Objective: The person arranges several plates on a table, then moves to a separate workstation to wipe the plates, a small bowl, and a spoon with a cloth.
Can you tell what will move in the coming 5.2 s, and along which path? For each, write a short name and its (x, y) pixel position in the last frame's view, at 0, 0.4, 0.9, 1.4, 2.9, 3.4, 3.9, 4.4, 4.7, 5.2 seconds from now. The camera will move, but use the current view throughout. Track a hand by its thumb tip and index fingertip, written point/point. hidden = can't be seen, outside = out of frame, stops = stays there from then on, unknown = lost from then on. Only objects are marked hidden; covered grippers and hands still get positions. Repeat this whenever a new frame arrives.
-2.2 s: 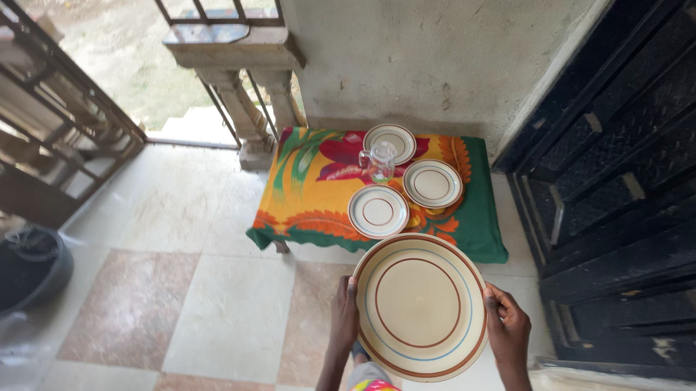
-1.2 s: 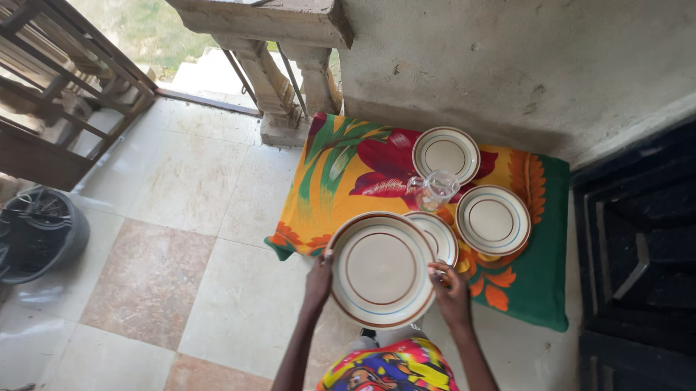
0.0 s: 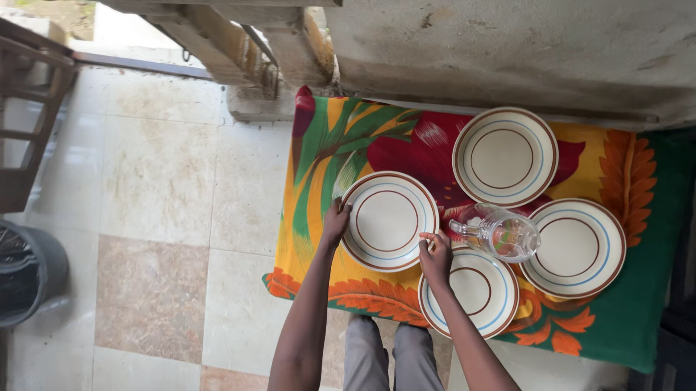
cream plate with brown and blue rings: (387, 222) (399, 211) (397, 207) (396, 214) (416, 143) stops
left hand: (348, 202)/(345, 197) (364, 190)/(356, 180) (367, 194)/(354, 175) (364, 201)/(352, 184) outside outside outside (626, 325)/(628, 300) (454, 211)/(459, 210) (462, 94)/(457, 80)
right hand: (423, 240)/(422, 235) (427, 231)/(427, 227) (424, 226)/(425, 224) (423, 227)/(428, 228) outside outside outside outside/(654, 301) (652, 199)/(604, 192) (574, 103)/(585, 96)

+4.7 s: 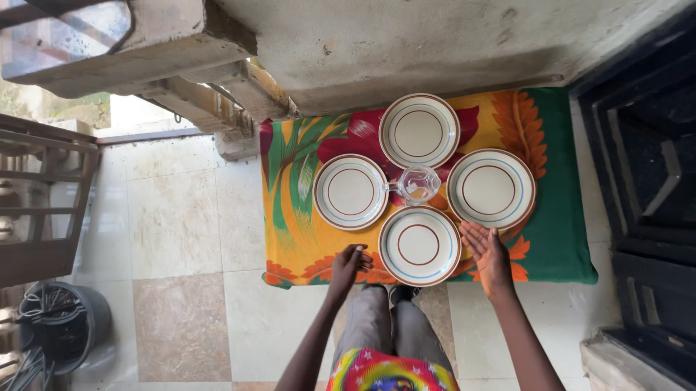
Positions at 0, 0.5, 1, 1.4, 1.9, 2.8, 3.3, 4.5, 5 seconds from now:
cream plate with brown and blue rings: (350, 192) (350, 192) (350, 192) (350, 192) (350, 192) (350, 192) (359, 168) (439, 125) (439, 125)
cream plate with brown and blue rings: (419, 133) (419, 133) (433, 136) (430, 132) (427, 130) (420, 111) (525, 56) stops
left hand: (358, 248)/(367, 247) (374, 143)/(369, 132) (388, 138)/(383, 131) (388, 141)/(381, 133) (389, 144)/(382, 133) (390, 136)/(381, 126) (335, 151)/(331, 138) (333, 145)/(323, 133) (365, 285)/(382, 269)
right hand: (495, 228)/(470, 223) (460, 145)/(472, 138) (465, 144)/(464, 144) (463, 142)/(462, 141) (463, 143)/(468, 140) (463, 135)/(470, 130) (474, 169)/(466, 172) (439, 213)/(432, 213) (424, 274)/(399, 265)

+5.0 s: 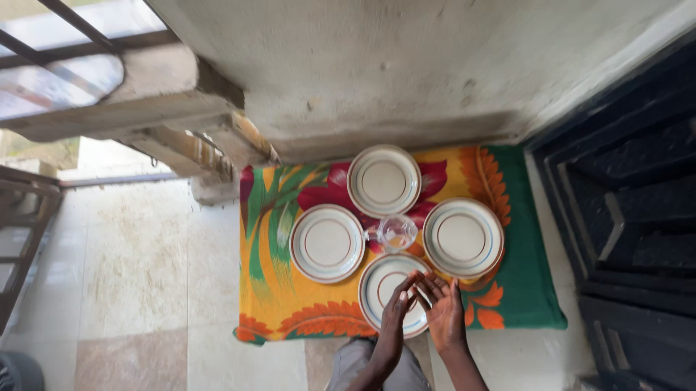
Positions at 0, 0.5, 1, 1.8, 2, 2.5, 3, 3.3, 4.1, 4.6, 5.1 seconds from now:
cream plate with brown and blue rings: (462, 237) (462, 237) (462, 237) (462, 237) (462, 237) (462, 237) (546, 145) (542, 156) (536, 162) (523, 185) (523, 185)
left hand: (403, 294)/(415, 276) outside/(410, 366) outside outside/(611, 363) (626, 331)/(624, 281) (578, 170)/(556, 147) (503, 169)/(491, 155) (495, 176)/(484, 167) (495, 182)/(483, 170) (531, 209)/(503, 200) (583, 254)/(552, 240)
right hand: (458, 279)/(428, 273) outside/(427, 364) outside outside/(608, 346) outside/(623, 273) (626, 146)/(599, 150) (576, 161)/(588, 156) (575, 163)/(579, 163) (571, 163)/(573, 171) (566, 198)/(576, 197) (603, 231)/(564, 227)

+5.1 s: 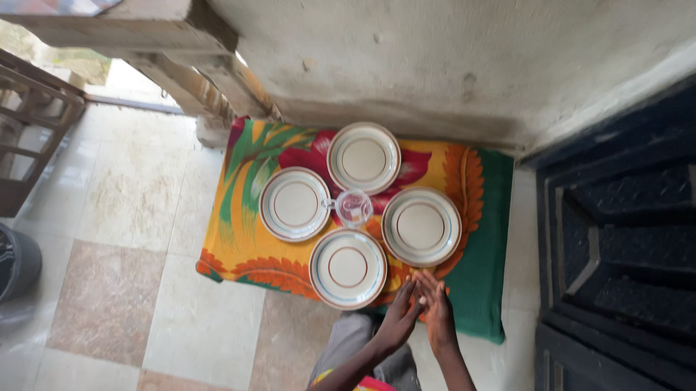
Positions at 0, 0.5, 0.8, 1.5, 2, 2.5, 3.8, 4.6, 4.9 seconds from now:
left hand: (423, 299)/(413, 279) (416, 351)/(409, 319) outside/(446, 362) outside/(607, 387) outside outside outside outside outside
right hand: (444, 282)/(427, 269) (442, 347)/(415, 320) outside/(455, 359) outside/(581, 375) outside outside outside outside outside

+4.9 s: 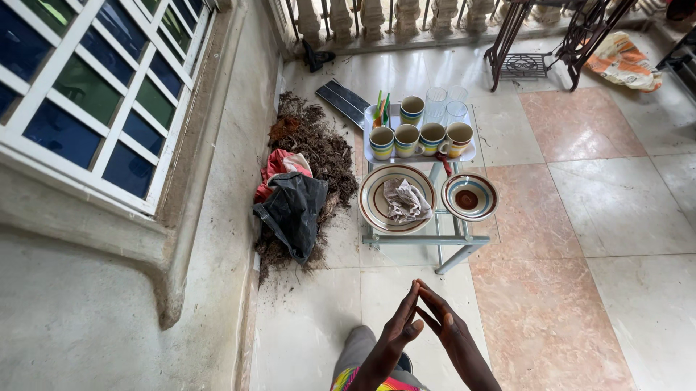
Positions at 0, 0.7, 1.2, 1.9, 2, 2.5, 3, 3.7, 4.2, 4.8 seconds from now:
cream plate with brown and blue rings: (397, 199) (397, 199) (397, 199) (397, 199) (397, 199) (397, 199) (397, 199) (391, 199) (389, 203) (380, 196)
whitish wiping cloth: (405, 201) (405, 201) (394, 194) (399, 181) (404, 178) (404, 174) (411, 198) (423, 203) stops
left hand: (420, 318)/(414, 285) (387, 229)/(387, 225) (386, 212)/(387, 205) (382, 166)/(393, 173) (381, 161)/(391, 170) (388, 159)/(391, 177) (378, 198)/(375, 209) (359, 211)/(352, 211) (358, 216)/(348, 214) (333, 176)/(352, 177)
right hand: (448, 310)/(421, 289) (396, 215)/(399, 211) (403, 205)/(410, 195) (414, 170)/(414, 174) (418, 168)/(416, 177) (413, 164)/(406, 166) (415, 179)/(408, 192) (416, 189)/(429, 183) (412, 189)/(430, 181) (413, 181)/(421, 184)

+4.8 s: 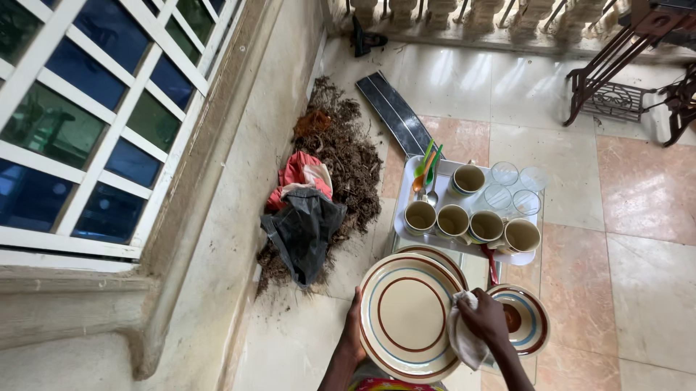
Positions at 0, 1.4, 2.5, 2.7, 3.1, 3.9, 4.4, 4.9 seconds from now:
cream plate with brown and blue rings: (412, 315) (386, 296) (390, 317) (389, 292) (407, 302) (414, 314) (421, 317) (413, 283)
whitish wiping cloth: (465, 329) (471, 304) (428, 281) (404, 355) (379, 275) (415, 253) (486, 299) (426, 371)
left hand: (357, 291)/(381, 287) (312, 303)/(336, 280) (326, 318)/(345, 297) (328, 300)/(341, 282) (339, 300)/(356, 289) (361, 302)/(377, 286) (365, 301)/(367, 317) (324, 297)/(345, 285)
right hand: (459, 296)/(468, 295) (486, 310)/(476, 292) (430, 322)/(407, 287) (402, 372)/(398, 339) (368, 287)/(372, 260) (403, 268)/(417, 238) (460, 300)/(470, 287) outside/(412, 374)

